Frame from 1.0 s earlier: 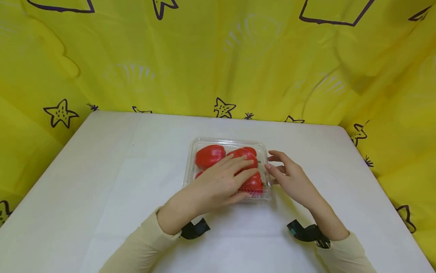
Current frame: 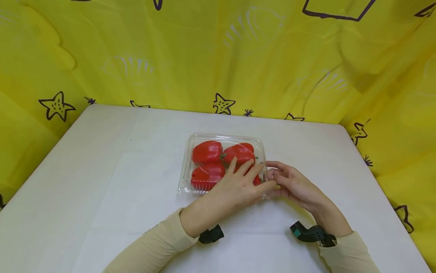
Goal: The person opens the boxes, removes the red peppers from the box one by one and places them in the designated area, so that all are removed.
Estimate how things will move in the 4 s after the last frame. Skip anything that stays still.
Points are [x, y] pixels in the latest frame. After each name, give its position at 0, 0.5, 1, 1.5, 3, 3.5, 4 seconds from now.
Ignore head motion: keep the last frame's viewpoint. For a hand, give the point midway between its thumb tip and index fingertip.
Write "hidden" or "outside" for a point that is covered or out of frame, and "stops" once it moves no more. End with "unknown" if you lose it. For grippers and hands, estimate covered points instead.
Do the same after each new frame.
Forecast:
left hand: [270, 190] [265, 189] [261, 184] [265, 183] [213, 178] [196, 164] [194, 163]

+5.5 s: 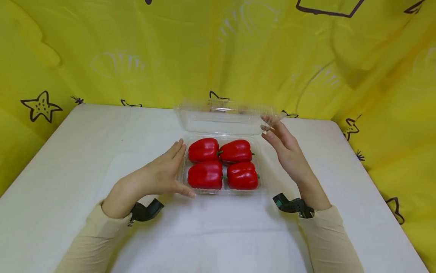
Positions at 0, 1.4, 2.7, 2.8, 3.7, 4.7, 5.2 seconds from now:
clear plastic clamshell box: [223, 155] [226, 164] [228, 162] [228, 162] hidden [227, 160] [228, 160]
red bell pepper: [236, 151] [241, 158] stops
left hand: [193, 168] [194, 180] [203, 172] [206, 173] unknown
right hand: [268, 125] [265, 134] [265, 136] [263, 139] [240, 159] stops

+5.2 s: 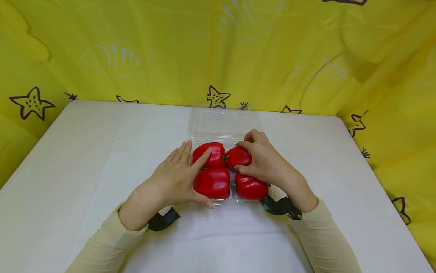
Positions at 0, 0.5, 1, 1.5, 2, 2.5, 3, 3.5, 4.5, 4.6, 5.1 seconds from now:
red bell pepper: [241, 158] [244, 153] [246, 153] [251, 148] [261, 141] [275, 135] [285, 136] [286, 140] stops
left hand: [215, 177] [214, 177] [209, 173] [204, 174] unknown
right hand: [239, 158] [243, 154] [246, 154] [251, 149] [262, 140] [276, 135] [286, 135] [286, 138] [285, 137] [286, 136] [278, 139]

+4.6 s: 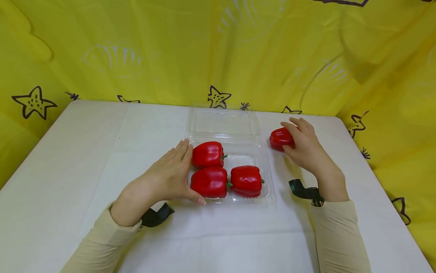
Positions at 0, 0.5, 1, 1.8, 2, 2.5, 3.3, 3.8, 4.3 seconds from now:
red bell pepper: [246, 181] [246, 181] [246, 181] [246, 181] [246, 181] [246, 182] [247, 178] [248, 173] [253, 168]
right hand: [286, 136] [279, 139] [268, 145] [254, 158] [248, 165] [240, 183] [240, 180] [243, 174] [248, 168]

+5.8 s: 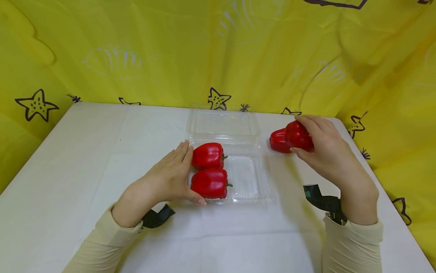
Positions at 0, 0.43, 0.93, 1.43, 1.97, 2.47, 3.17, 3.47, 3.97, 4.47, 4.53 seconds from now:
red bell pepper: [300, 136] [315, 131] [318, 132] [319, 136] [318, 142] stops
right hand: [298, 135] [313, 131] [319, 131] [320, 135] [315, 141] [318, 142] [314, 124] [304, 124] [287, 127] [265, 136] [262, 138]

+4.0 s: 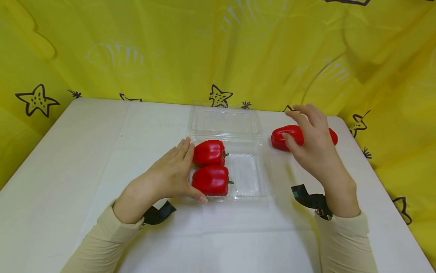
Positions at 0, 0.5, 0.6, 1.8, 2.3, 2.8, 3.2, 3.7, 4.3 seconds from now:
red bell pepper: [211, 180] [211, 180] [211, 180] [211, 180] [210, 180] [212, 180] [214, 180] [216, 180] [224, 180]
right hand: [289, 125] [267, 134] [264, 136] [218, 175] [213, 180] [213, 181] [217, 181] [216, 182] [223, 181]

